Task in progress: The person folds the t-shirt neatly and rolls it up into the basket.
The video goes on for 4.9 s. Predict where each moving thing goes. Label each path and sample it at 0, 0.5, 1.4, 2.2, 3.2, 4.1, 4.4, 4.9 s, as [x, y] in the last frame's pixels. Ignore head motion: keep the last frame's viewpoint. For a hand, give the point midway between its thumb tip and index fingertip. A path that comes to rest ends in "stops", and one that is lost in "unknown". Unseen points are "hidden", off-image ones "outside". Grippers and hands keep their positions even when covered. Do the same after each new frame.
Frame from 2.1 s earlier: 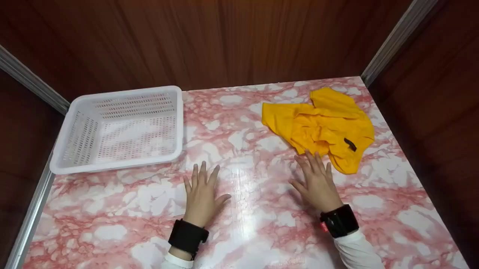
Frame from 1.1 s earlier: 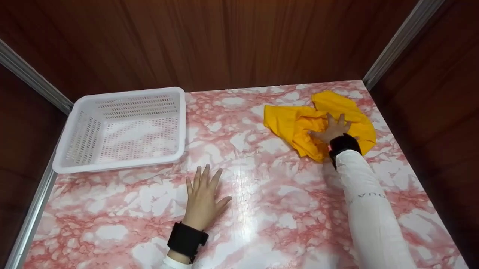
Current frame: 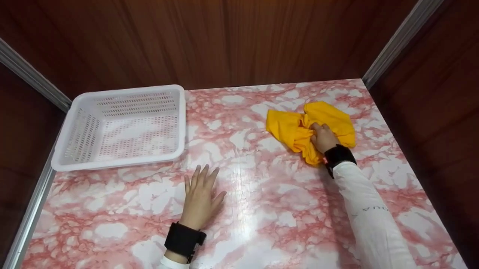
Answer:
yellow t-shirt: [309, 131] [291, 138] [257, 168] [258, 168] [254, 168] [256, 171] stops
left hand: [226, 178] [221, 183] [204, 187] [204, 184] [234, 181] [225, 197] [227, 200] [216, 206]
right hand: [315, 130] [309, 129] [297, 155] [311, 141] [292, 152] [295, 152] stops

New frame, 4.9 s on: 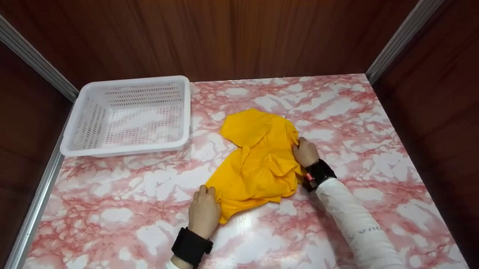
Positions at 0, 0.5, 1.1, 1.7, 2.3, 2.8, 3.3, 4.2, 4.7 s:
yellow t-shirt: [257, 162] [266, 158] [270, 156] [272, 155] [271, 155] [272, 154] [271, 155] [268, 147] [271, 145]
left hand: [219, 193] [190, 170] [186, 158] [184, 153] [176, 156] [198, 187] [228, 184] [227, 162] [212, 154]
right hand: [299, 142] [317, 139] [331, 133] [336, 129] [334, 136] [348, 143] [332, 147] [327, 140] [334, 135]

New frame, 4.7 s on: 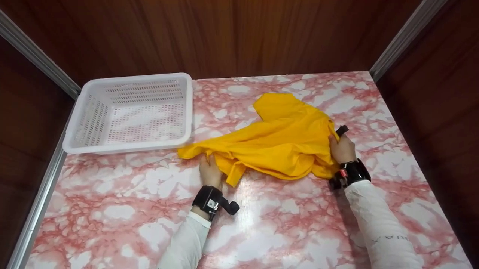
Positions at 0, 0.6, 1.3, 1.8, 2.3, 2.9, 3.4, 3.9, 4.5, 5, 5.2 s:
yellow t-shirt: [274, 143] [271, 156] [269, 162] [268, 165] [265, 163] [262, 156] [261, 150] [261, 151] [261, 150] [261, 145] [260, 141]
left hand: [214, 152] [193, 159] [186, 172] [204, 159] [244, 157] [246, 151] [248, 143] [247, 140] [231, 168] [228, 164] unknown
right hand: [337, 133] [347, 139] [351, 158] [340, 127] [294, 137] [293, 134] unknown

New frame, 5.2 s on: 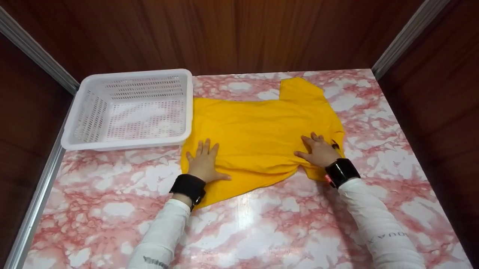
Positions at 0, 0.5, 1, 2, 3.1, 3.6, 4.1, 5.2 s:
yellow t-shirt: [261, 139] [260, 134] [260, 129] [261, 129] [262, 129] [267, 133] [269, 144] [269, 146]

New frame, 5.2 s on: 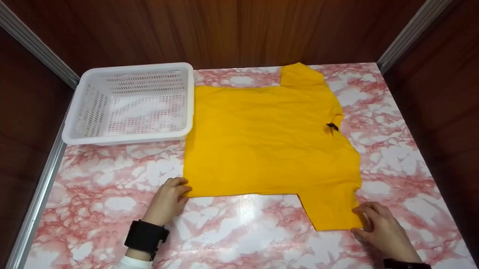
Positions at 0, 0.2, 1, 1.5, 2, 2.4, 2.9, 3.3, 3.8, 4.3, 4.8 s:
yellow t-shirt: [271, 141] [271, 141] [271, 141] [271, 141] [271, 141] [271, 141] [271, 141] [271, 141] [271, 136] [271, 127] [271, 125]
left hand: [194, 190] [195, 191] [195, 190] [196, 190] [195, 183] [196, 184] [197, 188] [198, 189] [195, 172] [194, 147] [193, 140]
right hand: [355, 218] [356, 215] [359, 202] [361, 202] [365, 192] [360, 189] [350, 214] [363, 198] [364, 159] [361, 119] [349, 104]

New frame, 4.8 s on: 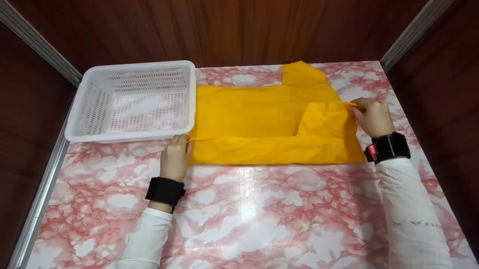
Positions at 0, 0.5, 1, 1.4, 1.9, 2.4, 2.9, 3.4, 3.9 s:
yellow t-shirt: [273, 123] [271, 124] [270, 125] [270, 125] [271, 130] [271, 136] [273, 144] [273, 151] [273, 156]
left hand: [195, 138] [227, 141] [242, 134] [239, 136] [238, 142] [239, 148] [239, 157] [239, 164] unknown
right hand: [352, 103] [318, 122] [309, 122] [309, 124] [309, 128] [310, 135] unknown

